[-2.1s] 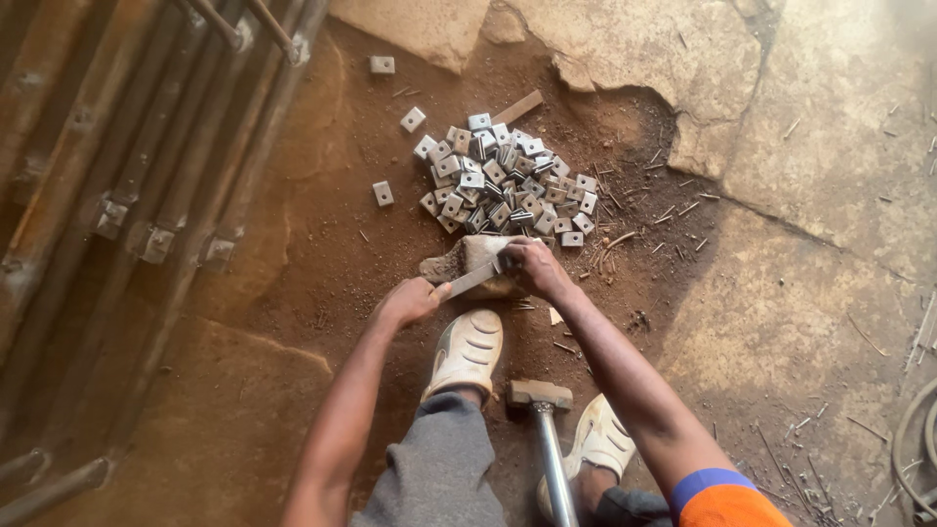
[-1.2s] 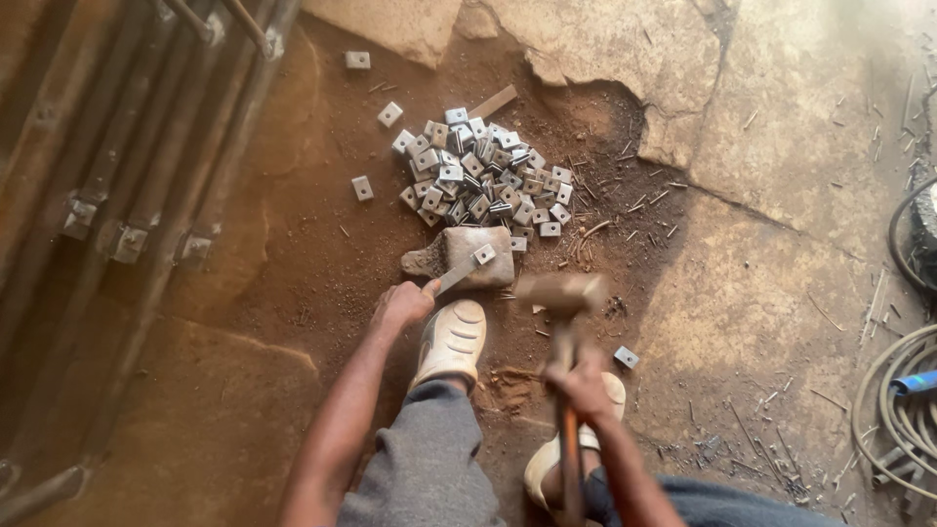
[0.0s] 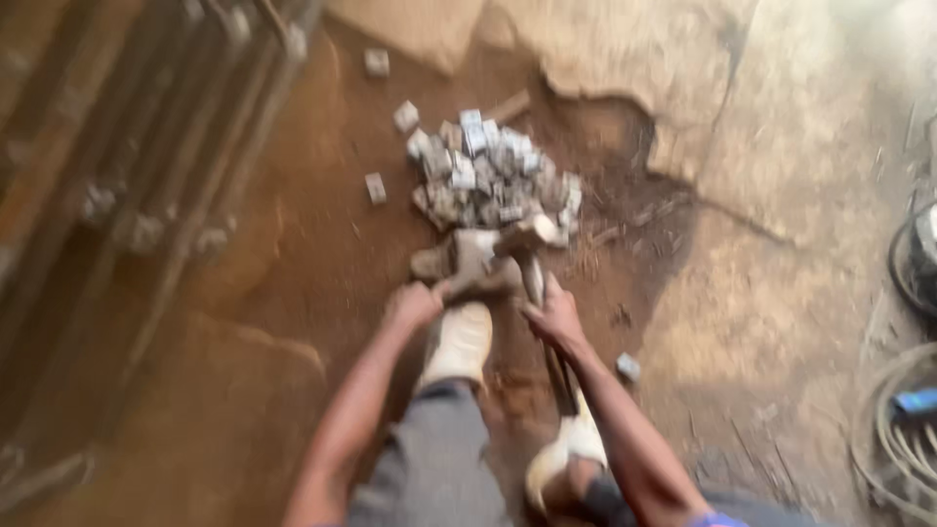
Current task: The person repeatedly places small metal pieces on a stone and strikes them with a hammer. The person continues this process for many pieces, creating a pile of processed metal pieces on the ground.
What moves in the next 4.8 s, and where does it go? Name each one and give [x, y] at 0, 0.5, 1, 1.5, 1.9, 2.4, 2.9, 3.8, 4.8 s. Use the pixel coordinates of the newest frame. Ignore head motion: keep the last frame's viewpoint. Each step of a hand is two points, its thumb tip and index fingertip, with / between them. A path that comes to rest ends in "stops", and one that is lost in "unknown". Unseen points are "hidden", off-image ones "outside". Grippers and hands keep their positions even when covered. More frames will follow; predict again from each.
sledge hammer with metal handle: [531, 269] [556, 280] [592, 255] [584, 265] [559, 243] [541, 309] [525, 408] [528, 419] [528, 419]
flat metal bar: [464, 278] [469, 279] [466, 278] [468, 278] [467, 276] [468, 272] [472, 246] [426, 262] [452, 286]
small square metal piece with hole: [497, 261] [498, 261] [495, 258] [497, 260] [495, 259] [495, 254] [506, 219] hidden hidden
small square metal piece with hole: [628, 366] [628, 366] [628, 366] [628, 366] [628, 366] [628, 366] [628, 366] [660, 359] [504, 258]
left hand: [449, 282]/[425, 302] [451, 284]/[427, 295] [449, 280]/[425, 297] [449, 282]/[426, 299] [450, 281]/[425, 293] [450, 277]/[428, 292] [444, 289]/[439, 278] [417, 306]/[412, 315] [424, 310]/[417, 332]
right hand: [519, 301]/[534, 287] [536, 300]/[546, 277] [550, 284]/[571, 266] [538, 304]/[553, 284] [546, 283]/[562, 263] [529, 350]/[547, 327] [521, 450]/[541, 409] [629, 354]/[641, 358] [508, 272]/[507, 252]

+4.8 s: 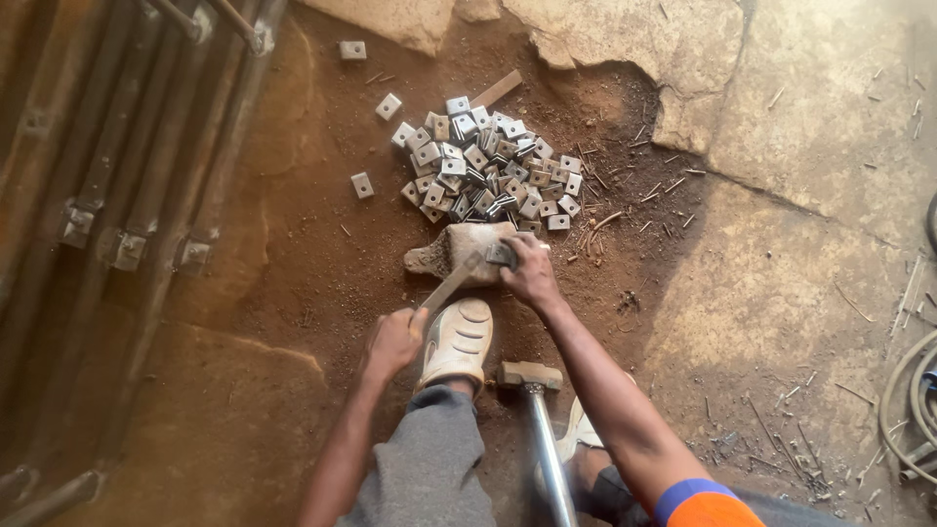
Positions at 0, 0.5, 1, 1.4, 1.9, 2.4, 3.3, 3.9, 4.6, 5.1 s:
sledge hammer with metal handle: [537, 407] [537, 407] [537, 407] [538, 410] [837, 294] [566, 246] [670, 247] [637, 234] [549, 274] [527, 402]
flat metal bar: [449, 284] [456, 278] [460, 275] [464, 274] [463, 278] [466, 275] [465, 274] [466, 272] [470, 274] [467, 257]
left hand: [421, 311]/[416, 333] [430, 288]/[416, 312] [435, 283]/[416, 297] [443, 281]/[418, 293] [442, 284]/[420, 297] [447, 282]/[424, 295] [446, 280]/[425, 297] [448, 279]/[427, 294] [450, 280]/[431, 295] [448, 282]/[438, 288]
right hand: [507, 265]/[505, 244] [498, 253]/[492, 250] [496, 263]/[490, 243] [526, 433]/[525, 436] [643, 320]/[658, 314] [552, 287]/[566, 271] [568, 281]/[580, 256] [567, 270]/[584, 260] [534, 298]/[545, 280] [529, 442]/[544, 422]

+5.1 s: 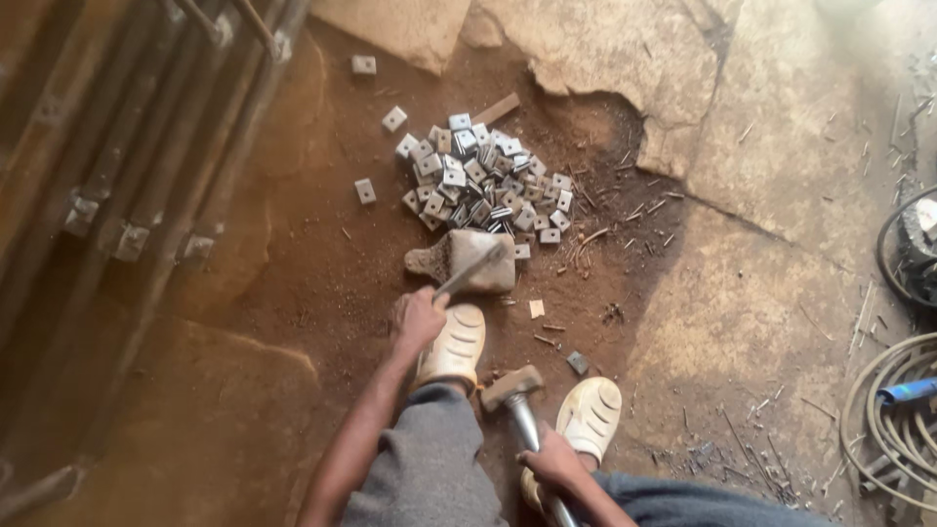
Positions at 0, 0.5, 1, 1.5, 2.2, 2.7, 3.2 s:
flat metal bar: [466, 272] [449, 269] [427, 307] [420, 311] stops
small square metal piece with hole: [577, 363] [577, 363] [583, 366] [575, 325] [498, 273] [482, 269] [484, 252]
left hand: [447, 295]/[437, 302] [429, 301]/[421, 306] [405, 342]/[399, 347] [400, 342]/[395, 345] [397, 341]/[392, 346] stops
right hand: [522, 456]/[536, 437] [543, 410]/[564, 400] [584, 379]/[589, 379] [565, 342]/[581, 329] [502, 280]/[494, 283] [485, 279]/[484, 270] [476, 264]/[485, 245]

